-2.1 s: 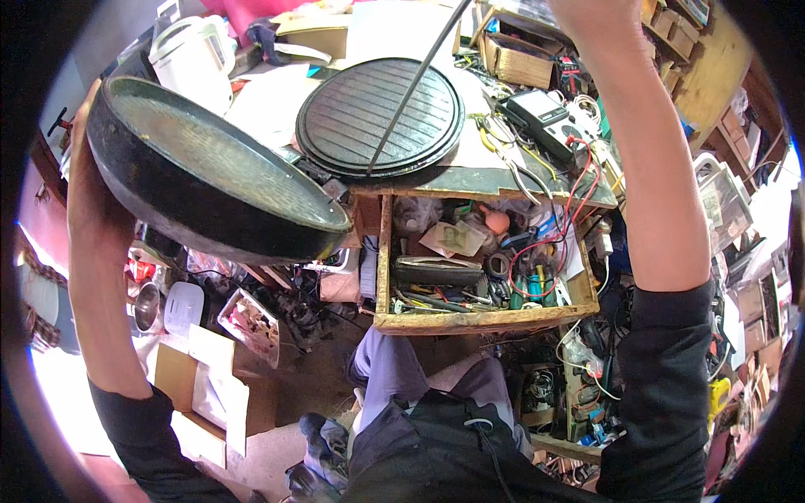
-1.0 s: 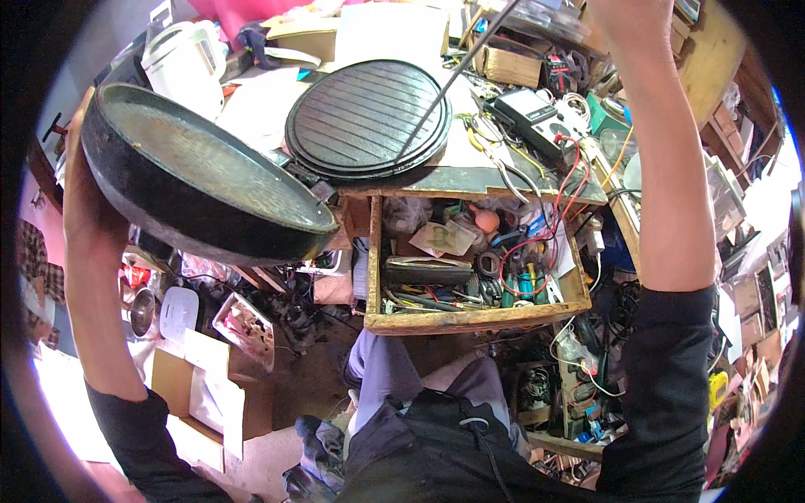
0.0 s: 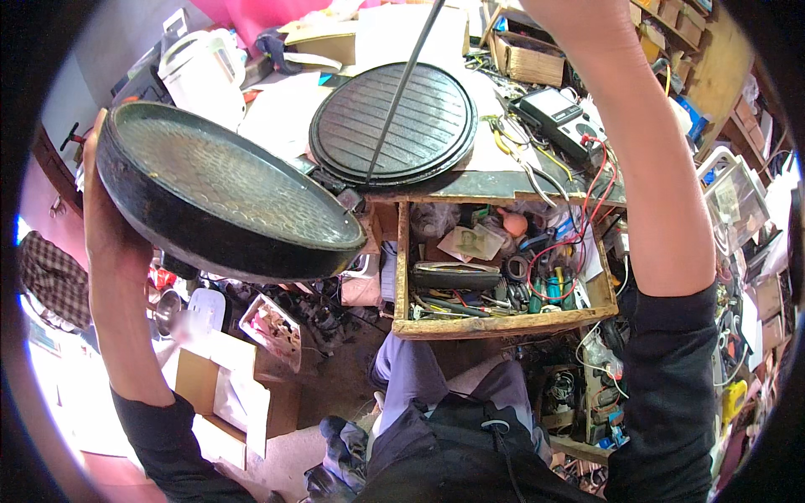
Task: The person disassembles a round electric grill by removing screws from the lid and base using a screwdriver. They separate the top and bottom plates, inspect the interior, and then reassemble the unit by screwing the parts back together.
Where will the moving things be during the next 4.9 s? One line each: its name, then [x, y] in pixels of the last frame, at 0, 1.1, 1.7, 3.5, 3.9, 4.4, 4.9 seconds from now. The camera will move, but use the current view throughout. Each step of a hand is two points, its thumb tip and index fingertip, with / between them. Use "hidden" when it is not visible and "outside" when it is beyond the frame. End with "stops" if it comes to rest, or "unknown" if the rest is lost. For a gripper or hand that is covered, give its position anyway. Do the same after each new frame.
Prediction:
long screwdriver with black and yellow handle: [430, 19] outside [297, 39] outside outside outside hidden
left hand: [98, 134]/[135, 107] [89, 138]/[133, 116] [92, 138]/[135, 119] [92, 148]/[135, 122] [91, 149]/[136, 122] [90, 147]/[136, 120] [95, 139]/[139, 118]

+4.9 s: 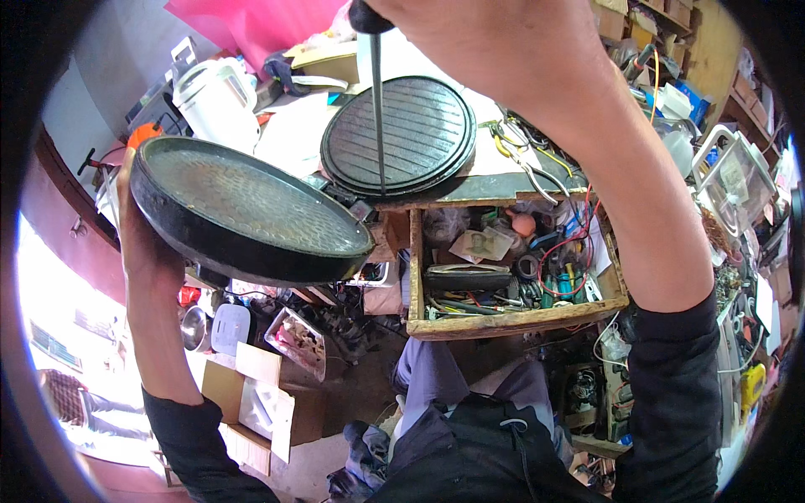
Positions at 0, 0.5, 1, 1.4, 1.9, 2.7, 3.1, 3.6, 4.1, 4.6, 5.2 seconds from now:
round black electric grill with hinged lid: [314, 204] [315, 202] [318, 202] [310, 200] [304, 206] [317, 201] [313, 197] [354, 153] [362, 172] [375, 177] [376, 172]
long screwdriver with black and yellow handle: [376, 53] [388, 45] [449, 59] [561, 23] [499, 138] [507, 141] stops
left hand: [124, 164]/[162, 145] [125, 156]/[165, 138] [165, 202]/[165, 182] [189, 192]/[153, 175] [172, 235]/[166, 205] [216, 341]/[196, 285] [232, 339]/[222, 289] [317, 231]/[317, 199] [371, 221]/[365, 201] [384, 238]/[328, 223] [309, 208]/[278, 179]
right hand: outside outside outside [617, 49]/[660, 39] [518, 175]/[511, 163] [473, 124]/[468, 106] [460, 75]/[451, 27] [418, 89]/[389, 37] [426, 173]/[411, 154] [450, 212]/[434, 189] [444, 216]/[444, 201]

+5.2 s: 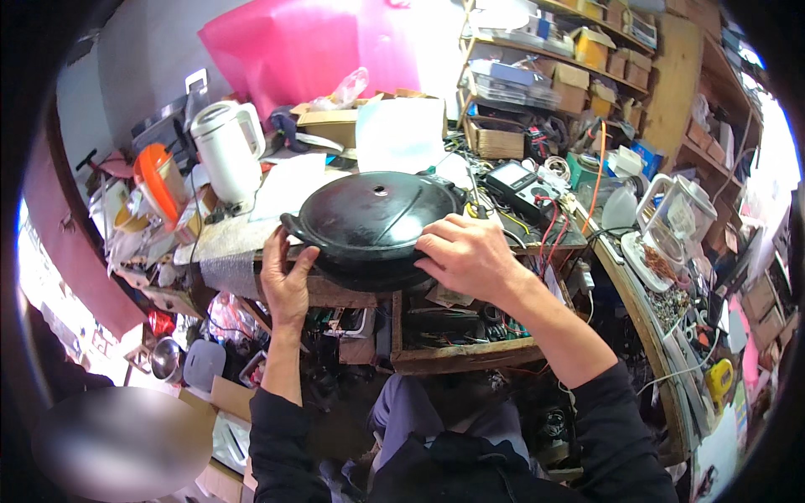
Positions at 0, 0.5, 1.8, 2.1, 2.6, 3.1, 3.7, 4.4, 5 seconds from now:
round black electric grill with hinged lid: [375, 224] [382, 218] [385, 212] [405, 220] [421, 227] stops
left hand: [315, 249]/[289, 221] [307, 226]/[288, 186] [318, 150]/[306, 128] [368, 147]/[345, 123] [436, 170]/[391, 145] [430, 180]/[382, 156] [425, 182]/[378, 158] [436, 171]/[385, 146] [423, 174]/[380, 150]
right hand: [426, 261]/[428, 248] [430, 250]/[427, 237] [412, 217]/[416, 199] [441, 204]/[445, 195] [489, 224]/[492, 214] [486, 237]/[489, 226] [483, 237]/[486, 225] [489, 227]/[492, 216] [481, 242]/[484, 230]

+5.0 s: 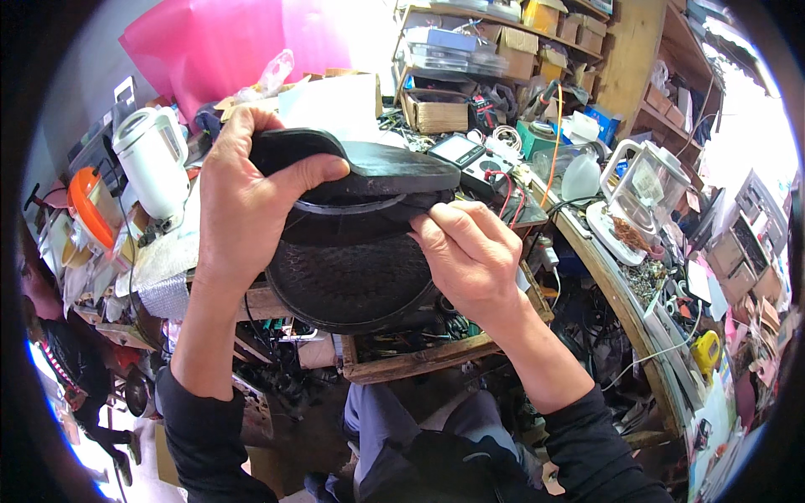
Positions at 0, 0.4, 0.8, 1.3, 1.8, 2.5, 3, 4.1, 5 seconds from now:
round black electric grill with hinged lid: [352, 226] [353, 226] [355, 225] [355, 226] [350, 229] [352, 241] [349, 247] stops
left hand: [338, 163]/[284, 140] [338, 165]/[280, 143] [339, 150]/[287, 128] [340, 158]/[284, 137] [334, 266]/[274, 244] [345, 333]/[304, 324] [354, 339]/[315, 324] [353, 351]/[322, 338] [352, 350]/[324, 338]
right hand: [424, 236]/[426, 222] [426, 232]/[428, 218] [429, 231]/[431, 217] [426, 229]/[428, 213] [419, 283]/[421, 270] [434, 304]/[454, 313] [439, 218]/[447, 220] [381, 179]/[378, 174] [387, 165]/[391, 162]

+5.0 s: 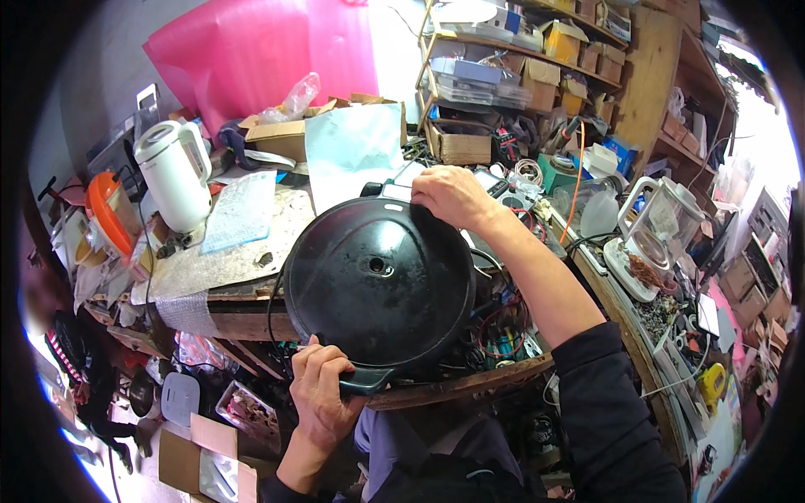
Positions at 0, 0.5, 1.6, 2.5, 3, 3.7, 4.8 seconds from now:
left hand: [375, 379]/[349, 367] [375, 379]/[350, 365] [373, 373]/[348, 359] [373, 366]/[343, 353] [379, 367]/[345, 352] [378, 360]/[346, 348] [330, 256]/[267, 222]
right hand: [416, 199]/[420, 196] [412, 196]/[417, 191] [413, 201]/[419, 198] [418, 204]/[418, 197] [420, 203]/[416, 192] [426, 195]/[421, 187] [421, 273]/[420, 241]

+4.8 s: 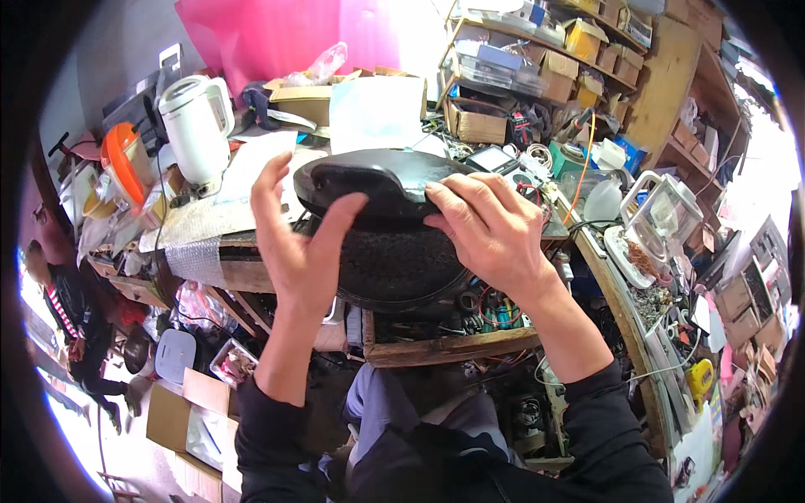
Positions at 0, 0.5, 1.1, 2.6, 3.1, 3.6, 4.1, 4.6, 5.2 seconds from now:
left hand: [354, 195]/[298, 159] [357, 232]/[341, 207] [352, 234]/[341, 218] [358, 246]/[339, 221] [352, 235]/[340, 219] [352, 240]/[342, 227] [358, 230]/[345, 215] [397, 228]/[384, 213] [410, 247]/[405, 230]
right hand: [434, 220]/[437, 188] [448, 200]/[446, 174] [447, 189]/[450, 164] [444, 186]/[449, 161] [443, 188]/[451, 162] [445, 181]/[453, 156] [448, 191]/[455, 163] [395, 180]/[432, 143] [407, 146]/[449, 139]

